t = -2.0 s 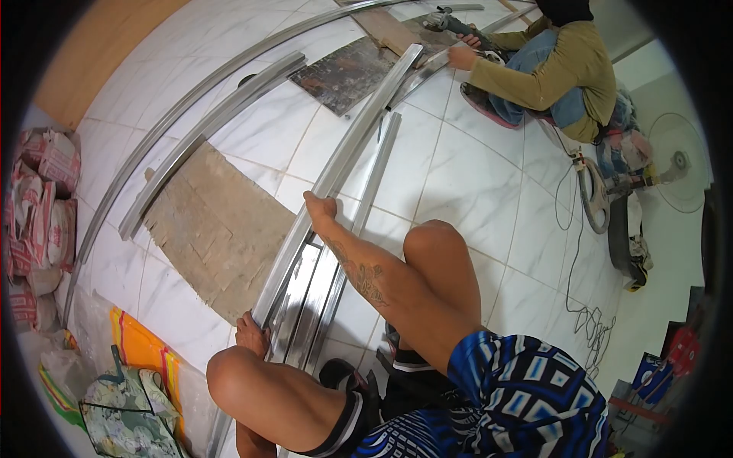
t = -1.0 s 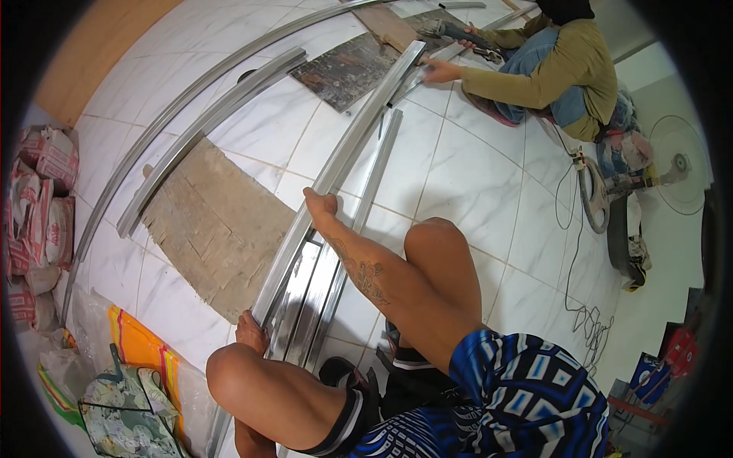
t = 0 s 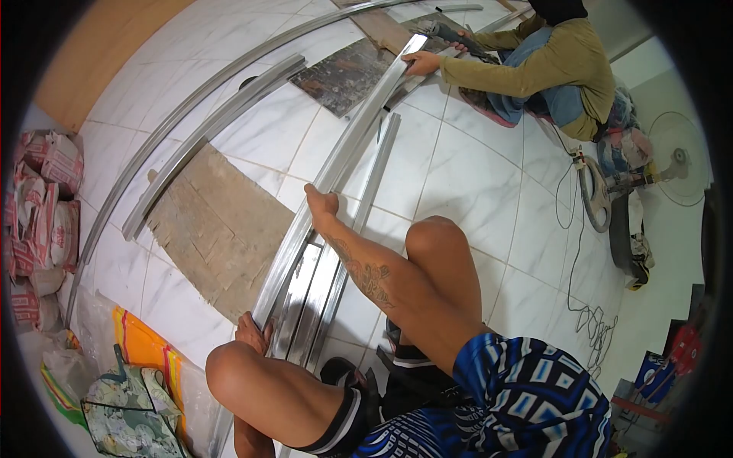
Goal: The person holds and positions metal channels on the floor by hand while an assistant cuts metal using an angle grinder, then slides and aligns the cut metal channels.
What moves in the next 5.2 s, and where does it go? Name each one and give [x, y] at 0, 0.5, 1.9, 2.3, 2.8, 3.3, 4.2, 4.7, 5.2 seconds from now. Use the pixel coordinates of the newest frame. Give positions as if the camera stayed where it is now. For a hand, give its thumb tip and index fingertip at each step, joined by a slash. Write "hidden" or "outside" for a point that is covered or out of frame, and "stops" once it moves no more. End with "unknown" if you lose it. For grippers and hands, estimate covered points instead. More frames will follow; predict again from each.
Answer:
long wide metal channel: [301, 226] [300, 225] [299, 226] [298, 226] [298, 229] [294, 234] [295, 235] [290, 239] [247, 248]
left hand: [270, 325]/[250, 316] [268, 324]/[248, 315] [267, 324]/[248, 314] [267, 324]/[248, 316] [269, 326]/[249, 319] [267, 325]/[246, 317] [258, 360]/[238, 337] [255, 352]/[240, 342] [220, 365]/[206, 352]
right hand: [307, 189]/[317, 200] [304, 188]/[318, 198] [303, 189]/[315, 199] [303, 188]/[315, 199] [303, 192]/[314, 202] [298, 196]/[307, 207] [313, 209]/[307, 197] [305, 208]/[301, 202] [273, 225]/[262, 215]

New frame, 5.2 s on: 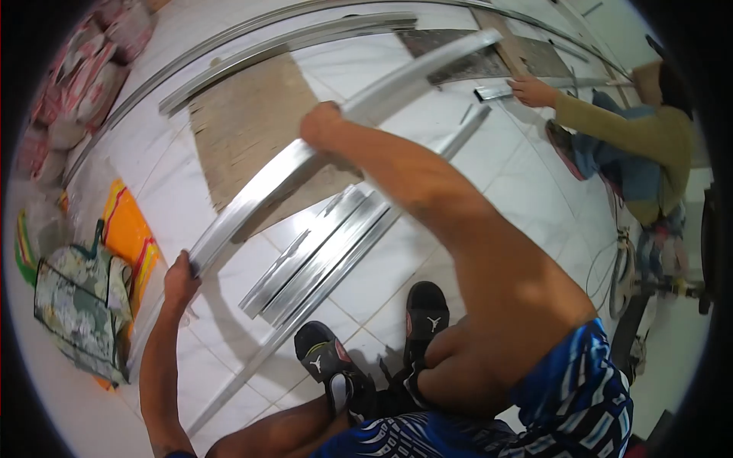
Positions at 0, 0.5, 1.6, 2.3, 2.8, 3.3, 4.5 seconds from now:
long wide metal channel: [286, 163] [264, 173] [250, 112] [227, 111] [251, 174] [261, 166] [278, 145]
left hand: [195, 278]/[187, 258] [188, 284]/[175, 266] [184, 271]/[164, 254] [179, 290]/[155, 273] [185, 294]/[168, 279] [193, 275]/[178, 257] [319, 323]/[305, 295]
right hand: [327, 149]/[319, 135] [284, 155]/[281, 145] [295, 53]/[267, 43] [257, 65]/[253, 58] [269, 153]/[271, 148] [271, 146]/[275, 144] [383, 249]/[395, 244]

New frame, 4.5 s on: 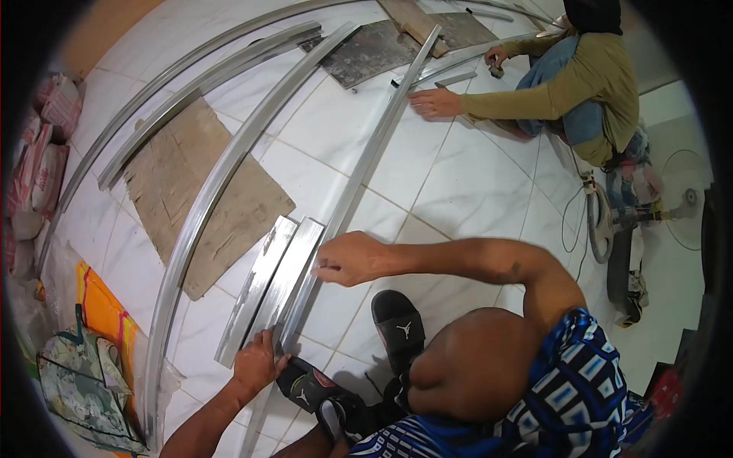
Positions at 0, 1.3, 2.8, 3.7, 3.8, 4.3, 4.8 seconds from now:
long metal channel: [309, 286] [316, 265] [314, 273] stops
left hand: [288, 359]/[267, 336] [291, 361]/[271, 346] [289, 364]/[269, 352] stops
right hand: [320, 277]/[333, 268] [309, 134]/[309, 133] [283, 175]/[292, 172] [285, 174]/[294, 169] [286, 174]/[294, 169] [286, 172]/[294, 167] [281, 178]/[289, 173]

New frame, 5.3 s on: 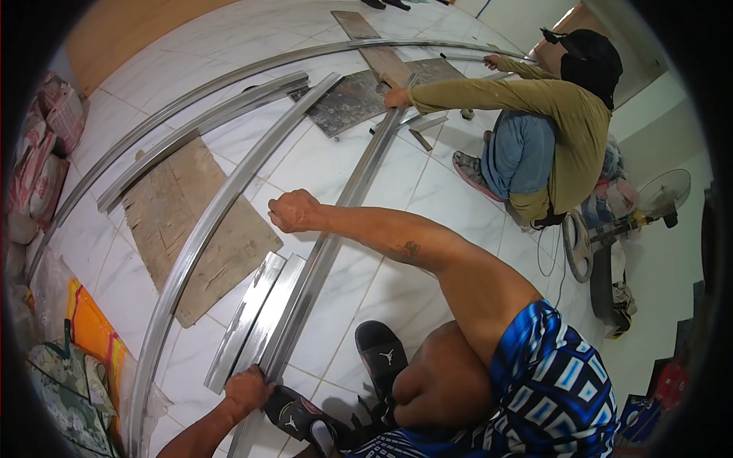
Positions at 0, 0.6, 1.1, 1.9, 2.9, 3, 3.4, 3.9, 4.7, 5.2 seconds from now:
long metal channel: [300, 300] [306, 299] [302, 302] [301, 291] [302, 293] [302, 293] [292, 316] [283, 331] [274, 340] [274, 340]
left hand: [275, 386]/[253, 376] [286, 392]/[264, 385] [279, 389]/[265, 385] [283, 378]/[261, 368] [283, 377]/[256, 366] [282, 378]/[255, 365] [277, 380]/[257, 372] [274, 378]/[253, 371] [254, 357]/[219, 316] [249, 361]/[218, 316]
right hand: [273, 217]/[281, 213] [273, 217]/[281, 213] [294, 281]/[297, 259] [327, 268]/[311, 253] [324, 325]/[317, 323] [323, 328]/[316, 326] [327, 331]/[322, 332] [329, 334]/[328, 334] [321, 337]/[320, 335] [313, 336]/[312, 330]

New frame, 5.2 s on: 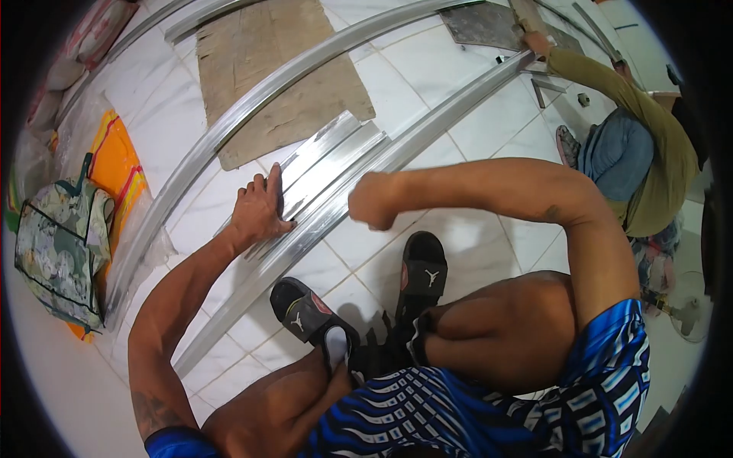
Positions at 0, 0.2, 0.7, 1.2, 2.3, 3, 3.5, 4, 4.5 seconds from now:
bunch of short metal channels: [314, 172] [311, 179] [306, 188] [309, 187] [309, 189] [300, 194] [242, 208] [230, 210] [221, 210]
left hand: [287, 226]/[273, 164] [285, 230]/[270, 169] [278, 204]/[256, 194] [258, 258]/[251, 202] [233, 221]/[249, 244] [229, 227]/[237, 242] [172, 241]/[180, 253] [188, 230]/[155, 222] [258, 216]/[237, 160]
right hand: [377, 221]/[377, 215] [352, 144]/[355, 127] [349, 141]/[343, 110] [352, 133]/[342, 111] [347, 110]/[371, 128] [346, 115]/[361, 124] [280, 153]/[292, 164] [271, 153]/[282, 163] [324, 222]/[325, 209]

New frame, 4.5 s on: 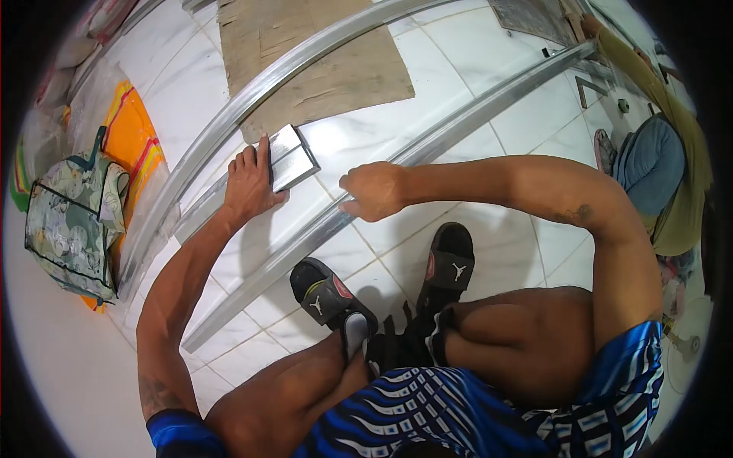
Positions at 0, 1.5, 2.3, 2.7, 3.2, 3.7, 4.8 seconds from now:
long metal channel: [364, 191] [399, 162] [400, 160] [397, 165] [396, 165] [396, 165] [403, 163]
left hand: [283, 194]/[262, 134] [314, 255]/[317, 209] stops
right hand: [355, 208]/[356, 192] [369, 219]/[372, 214] [369, 217]/[372, 212] [377, 214]/[379, 211] stops

